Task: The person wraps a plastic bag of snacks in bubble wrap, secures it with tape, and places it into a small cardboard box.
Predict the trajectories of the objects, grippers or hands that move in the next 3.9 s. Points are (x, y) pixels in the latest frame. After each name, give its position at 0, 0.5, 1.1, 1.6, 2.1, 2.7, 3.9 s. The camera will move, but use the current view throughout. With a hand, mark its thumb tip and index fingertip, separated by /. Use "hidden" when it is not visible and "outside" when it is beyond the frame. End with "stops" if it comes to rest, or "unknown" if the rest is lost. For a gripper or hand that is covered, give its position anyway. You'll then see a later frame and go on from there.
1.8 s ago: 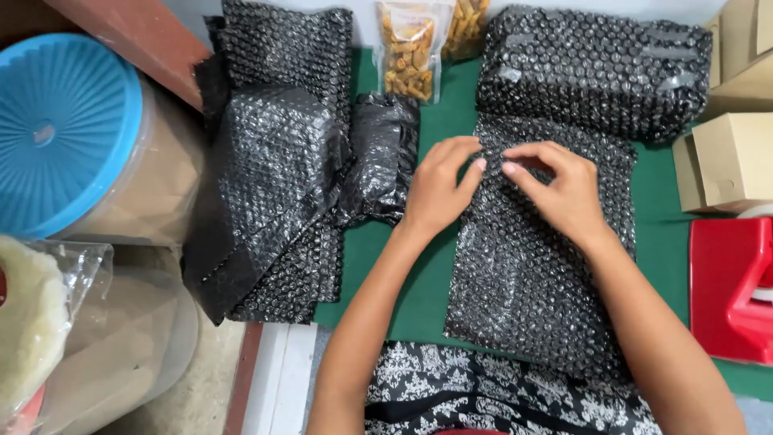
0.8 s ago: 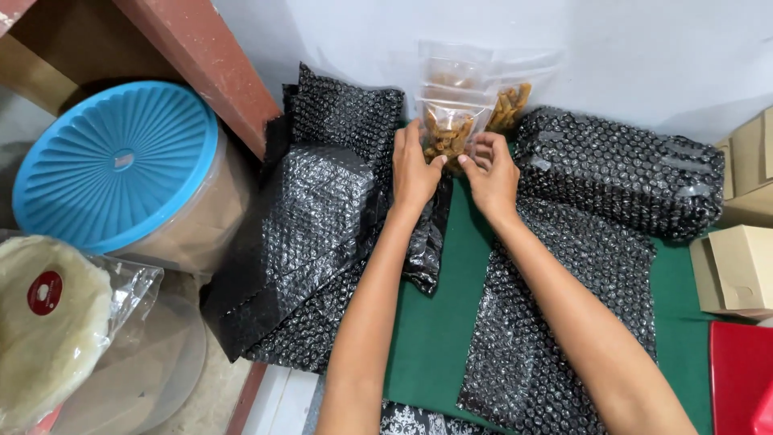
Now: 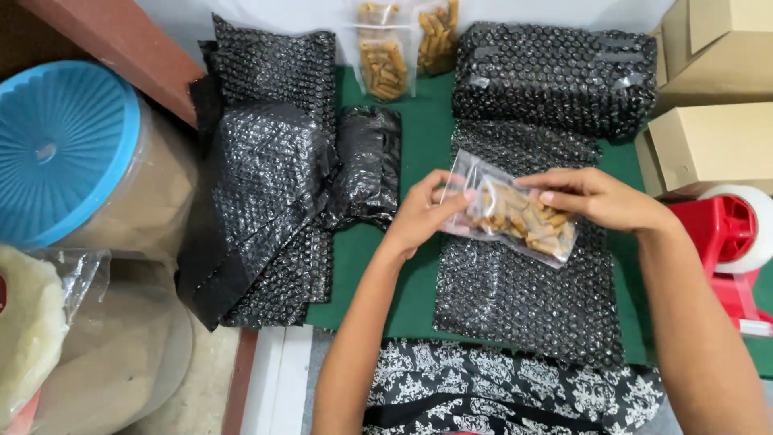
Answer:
clear plastic bag of snacks: (513, 213) (533, 254) (538, 249) (537, 253) (541, 247) (530, 241) (527, 227)
black bubble wrap sheet: (527, 254) (527, 254) (527, 254) (527, 254) (527, 254) (527, 254) (530, 226)
left hand: (473, 198)/(466, 189) (480, 239)/(470, 195) (519, 286)/(530, 226) (512, 277)/(534, 229) (527, 289)/(557, 237) (510, 349)/(517, 285) (470, 259)/(457, 256)
right hand: (542, 201)/(515, 185) (555, 235)/(525, 225) (545, 287)/(532, 211) (557, 234)/(541, 204) (555, 244)/(545, 212) (543, 354)/(549, 306) (591, 236)/(595, 235)

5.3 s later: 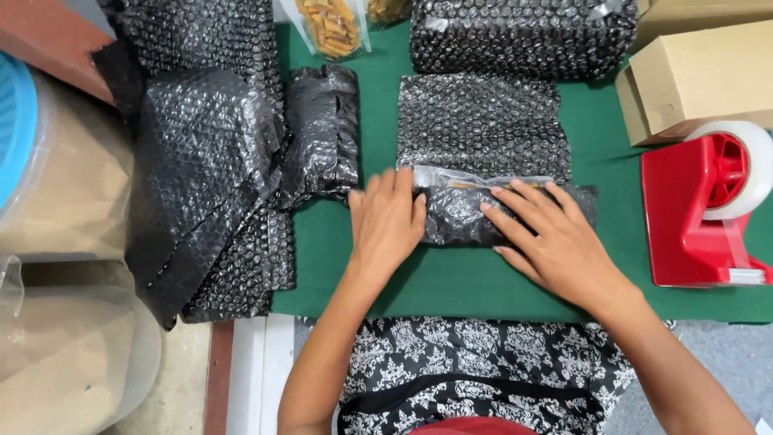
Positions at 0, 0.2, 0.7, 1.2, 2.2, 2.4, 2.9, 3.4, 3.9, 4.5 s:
clear plastic bag of snacks: (481, 182) (480, 186) (475, 194) (470, 196) (496, 187) (500, 191) hidden hidden hidden hidden
left hand: (418, 196)/(407, 192) (454, 159)/(471, 147) (495, 163)/(514, 136) (492, 164)/(512, 136) (478, 193)/(483, 186) (494, 188)/(511, 177) (483, 204)/(501, 186) (401, 219)/(448, 203) (425, 205)/(444, 186) (425, 175)/(393, 196)
right hand: (497, 247)/(484, 208) (493, 257)/(487, 214) (497, 256)/(478, 219) (492, 257)/(479, 218) (508, 252)/(488, 205) (511, 250)/(492, 208) (523, 241)/(494, 193) (545, 254)/(506, 183) (560, 221)/(556, 190) (549, 170)/(558, 184)

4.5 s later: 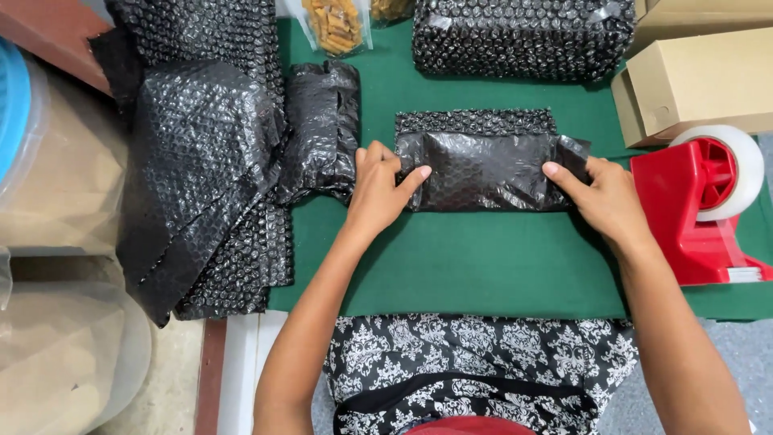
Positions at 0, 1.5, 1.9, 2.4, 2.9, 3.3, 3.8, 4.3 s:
black bubble wrap sheet: (486, 167) (491, 167) (491, 163) (496, 165) (494, 173) (491, 176) (476, 185) (489, 180)
left hand: (426, 170)/(394, 190) (485, 213)/(482, 148) (490, 159)/(483, 137) (494, 157)/(456, 101) (494, 159)/(457, 163) (492, 166)/(465, 163) (526, 172)/(482, 146) (486, 211)/(519, 190)
right hand: (549, 167)/(557, 181) (484, 120)/(492, 118) (502, 132)/(497, 112) (528, 137)/(515, 116) (549, 156)/(531, 146) (518, 223)/(534, 157) (484, 254)/(515, 206) (521, 228)/(523, 197)

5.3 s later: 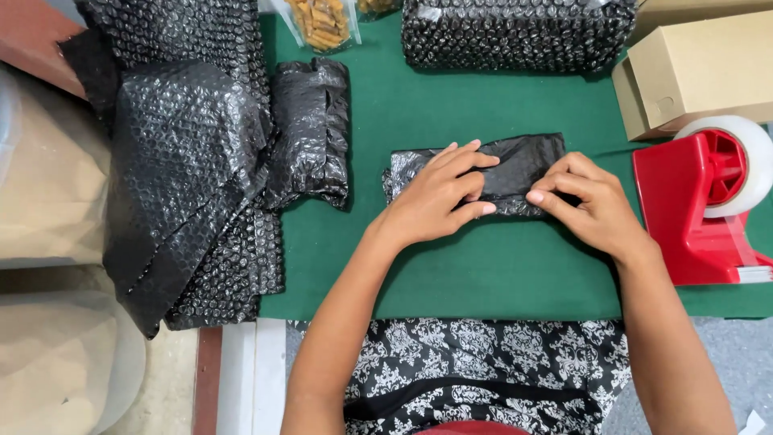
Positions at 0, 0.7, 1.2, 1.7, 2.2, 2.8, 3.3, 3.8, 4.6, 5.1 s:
black bubble wrap sheet: (481, 180) (482, 182) (481, 180) (482, 180) (482, 177) (484, 181) (480, 173) (481, 167) (499, 159) (532, 158)
left hand: (493, 209)/(465, 206) (459, 220)/(421, 204) (516, 210)/(502, 184) (498, 187)/(491, 186) (512, 189)/(522, 177) (491, 231)/(518, 155) (431, 210)/(408, 221) (515, 191)/(499, 172) (527, 181)/(524, 164) (553, 184)/(554, 169)
right hand: (532, 197)/(532, 196) (515, 198)/(530, 197) (516, 196)/(529, 196) (523, 221)/(527, 201) (525, 196)/(527, 189) (522, 193)/(540, 184) (520, 192)/(537, 186) (524, 187)/(536, 183) (617, 223)/(615, 218) (762, 255)/(754, 242)

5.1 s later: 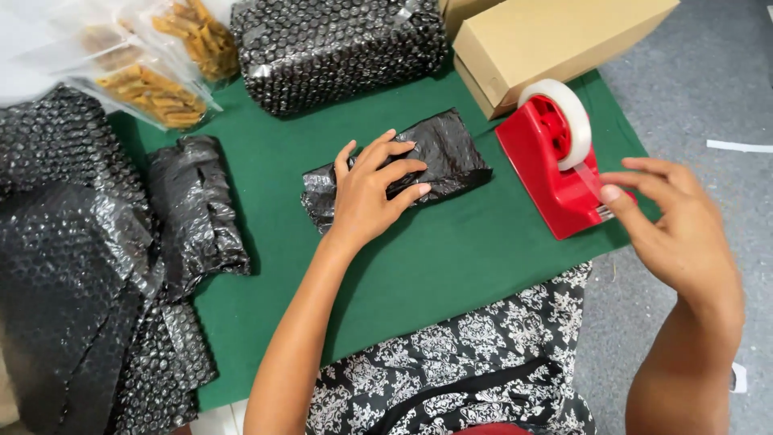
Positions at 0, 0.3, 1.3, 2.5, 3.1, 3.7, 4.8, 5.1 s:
black bubble wrap sheet: (399, 169) (410, 165) (408, 167) (394, 173) (360, 176) (351, 172) (344, 172) (344, 174)
strip of clear tape: hidden (591, 182) (607, 214) (561, 193) (399, 135) (391, 130) (379, 163) (376, 163)
left hand: (426, 186)/(422, 173) (438, 183)/(435, 169) (437, 184)/(433, 169) (418, 188)/(418, 180) (388, 186)/(392, 176) (378, 192)/(362, 188) (372, 180)/(355, 180) (374, 183)/(354, 182)
right hand: (609, 192)/(605, 181) (603, 192)/(597, 192) (611, 225)/(617, 232) (570, 196)/(562, 192) (393, 183)/(389, 96) (398, 173)/(385, 112) (387, 171)/(388, 169) (383, 171)/(384, 166)

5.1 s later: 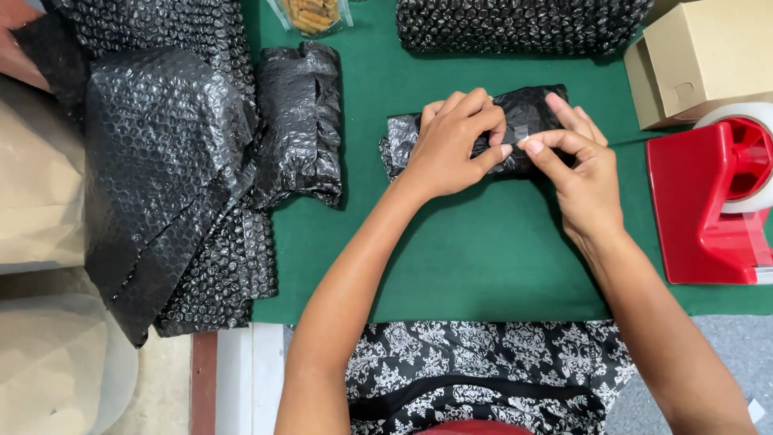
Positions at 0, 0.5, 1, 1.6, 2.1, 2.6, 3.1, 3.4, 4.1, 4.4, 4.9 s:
black bubble wrap sheet: (478, 134) (478, 134) (479, 134) (481, 132) (493, 133) (485, 140) (493, 139) (492, 138) (501, 136) (515, 139) (515, 139)
strip of clear tape: (521, 134) (512, 144) (512, 143) (515, 142) (520, 136) (517, 149) (530, 146) (528, 145) (536, 139) stops
left hand: (505, 155)/(487, 146) (505, 153)/(487, 146) (507, 157)/(521, 126) (510, 151)/(523, 130) (483, 205)/(502, 117) (429, 172)/(408, 120) (403, 146)/(393, 158) (423, 178)/(406, 187) (499, 181)/(522, 141) (677, 241)/(671, 193) (745, 290)/(736, 248)
right hand: (526, 145)/(528, 140) (518, 147)/(526, 131) (528, 128)/(545, 95) (537, 146)/(555, 103) (569, 131)/(582, 108) (558, 166)/(563, 155) (568, 156)/(575, 154) (565, 158)/(572, 153) (576, 154)/(586, 128) (699, 207)/(694, 199) (760, 247)/(755, 241)

